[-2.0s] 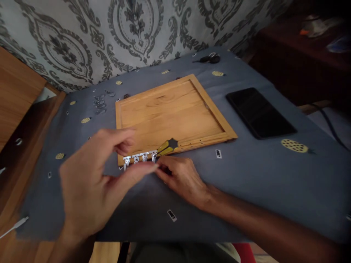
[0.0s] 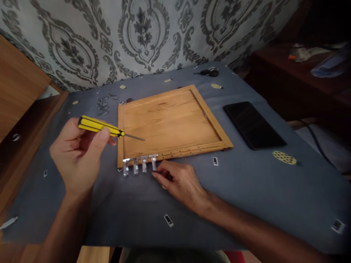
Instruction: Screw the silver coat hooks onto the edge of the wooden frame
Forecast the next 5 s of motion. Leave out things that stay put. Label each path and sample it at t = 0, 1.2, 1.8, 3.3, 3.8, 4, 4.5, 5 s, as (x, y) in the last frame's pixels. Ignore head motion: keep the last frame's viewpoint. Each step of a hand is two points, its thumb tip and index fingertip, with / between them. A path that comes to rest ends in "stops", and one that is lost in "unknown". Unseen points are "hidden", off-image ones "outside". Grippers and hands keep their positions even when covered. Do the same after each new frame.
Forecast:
yellow-handled screwdriver: (109, 129) (101, 133) (101, 134) (131, 137) stops
silver coat hook: hidden hidden hidden hidden hidden hidden (102, 117) (105, 106)
left hand: (107, 130)/(106, 126) (93, 134)/(87, 131) (96, 133)/(90, 131) (104, 112)/(99, 107) (103, 118)/(100, 113) (104, 120)/(101, 115) (103, 121)/(99, 116) (110, 111)/(108, 109)
right hand: (155, 173)/(156, 176) (155, 174)/(157, 169) (156, 172)/(157, 176) (159, 164)/(160, 171) (159, 163)/(160, 169) (158, 163)/(160, 169) (159, 163)/(161, 170) (162, 159)/(162, 160)

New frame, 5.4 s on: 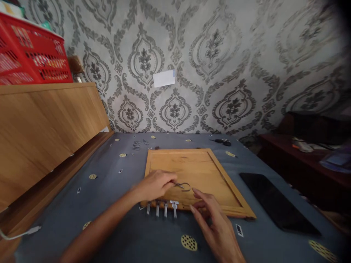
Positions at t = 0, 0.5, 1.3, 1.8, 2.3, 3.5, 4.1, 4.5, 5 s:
silver coat hook: (183, 186) (185, 198) (185, 210) (185, 208) (185, 208) (186, 207) (185, 208) stops
left hand: (172, 184)/(173, 188) (177, 193)/(177, 196) (181, 223)/(186, 194) (181, 225)/(184, 189) (182, 226)/(185, 188) (183, 219)/(185, 189) stops
right hand: (195, 205)/(191, 191) (190, 206)/(185, 208) (183, 215)/(187, 227) (184, 214)/(188, 226) (185, 214)/(188, 226) (186, 213)/(188, 225) (196, 212)/(188, 208) (194, 213)/(185, 208) (194, 217)/(185, 209)

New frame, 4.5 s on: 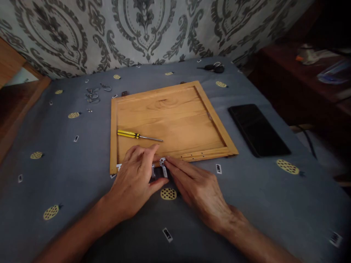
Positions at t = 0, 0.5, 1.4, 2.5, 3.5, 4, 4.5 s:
right hand: (175, 171)/(164, 164) (175, 172)/(164, 165) (175, 172)/(164, 165) (177, 173)/(162, 165) (180, 172)/(163, 155) (181, 171)/(165, 153) (185, 173)/(162, 163)

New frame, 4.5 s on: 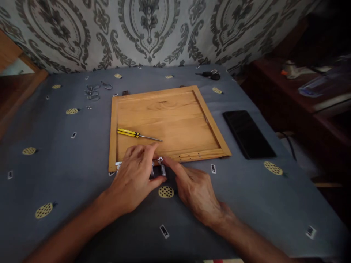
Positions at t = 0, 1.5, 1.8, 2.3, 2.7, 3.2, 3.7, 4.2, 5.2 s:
left hand: (159, 173)/(160, 146) (78, 126)/(83, 123) (85, 129)/(86, 127) (92, 121)/(85, 113) (88, 120)/(82, 114) (91, 120)/(86, 115) (91, 121)/(86, 116) (82, 115)/(83, 116) (156, 159)/(152, 161)
right hand: (183, 172)/(162, 161) (182, 170)/(162, 161) (183, 169)/(163, 161) (181, 168)/(162, 161) (179, 167)/(162, 157) (178, 165)/(162, 156) (178, 169)/(161, 159) (180, 171)/(162, 160) (180, 171)/(163, 160)

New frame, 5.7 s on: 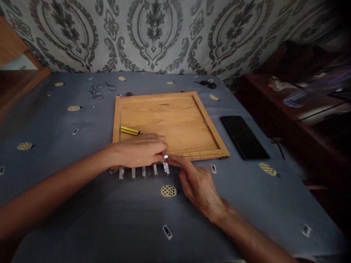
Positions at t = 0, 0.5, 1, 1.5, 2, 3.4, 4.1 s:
left hand: (162, 157)/(157, 160) (163, 156)/(158, 160) (164, 159)/(160, 162) (159, 150)/(156, 157) (162, 157)/(158, 161) (147, 133)/(147, 138) (158, 152)/(164, 165)

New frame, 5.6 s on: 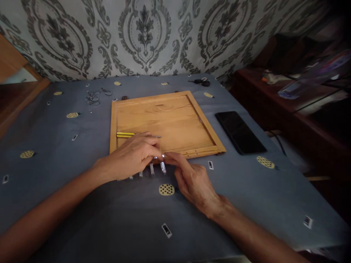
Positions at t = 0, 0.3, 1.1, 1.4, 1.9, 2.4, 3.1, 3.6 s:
left hand: (154, 152)/(158, 165) (156, 153)/(157, 162) (130, 121)/(134, 122) (126, 136)/(129, 136) (141, 92)/(131, 76) (169, 128)/(183, 110) (173, 136)/(188, 127) (174, 136)/(187, 127)

